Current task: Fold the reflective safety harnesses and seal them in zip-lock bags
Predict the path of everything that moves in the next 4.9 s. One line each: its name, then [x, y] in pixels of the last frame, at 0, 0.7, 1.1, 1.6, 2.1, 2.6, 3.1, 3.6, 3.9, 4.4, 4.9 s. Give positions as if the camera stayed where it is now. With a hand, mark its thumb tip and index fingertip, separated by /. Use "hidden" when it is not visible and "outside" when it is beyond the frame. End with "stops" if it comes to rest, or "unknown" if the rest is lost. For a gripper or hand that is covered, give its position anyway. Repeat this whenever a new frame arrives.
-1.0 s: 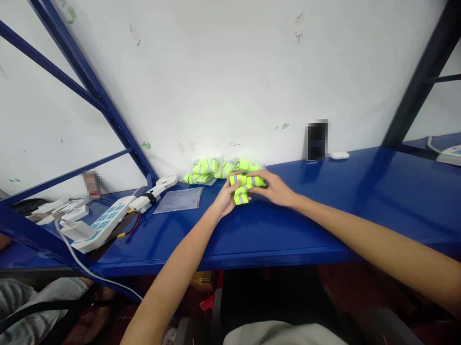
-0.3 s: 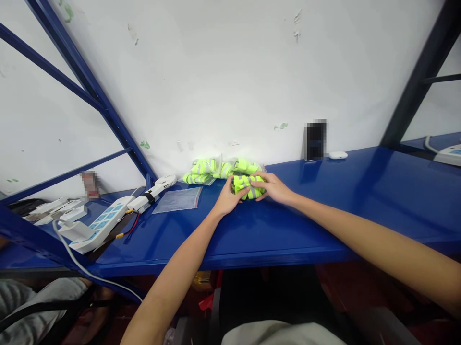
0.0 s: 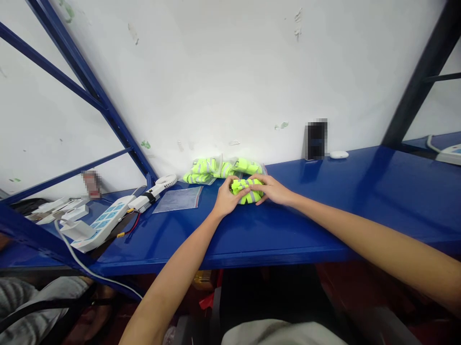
clear zip-lock bag: [178, 199] [178, 199] [178, 199] [178, 199] [178, 199] [178, 199] [177, 199] [212, 200] [219, 200] [218, 193] [214, 188]
left hand: [249, 189]/[241, 183] [244, 183]/[237, 184] [236, 174]/[240, 180] [235, 170]/[241, 179] unknown
right hand: [249, 186]/[245, 184] [246, 187]/[244, 184] [247, 184]/[239, 176] [248, 182]/[243, 177] [245, 200]/[239, 187] [246, 199]/[238, 181] [248, 196]/[247, 179] [246, 194]/[247, 181] [247, 188]/[250, 177] stops

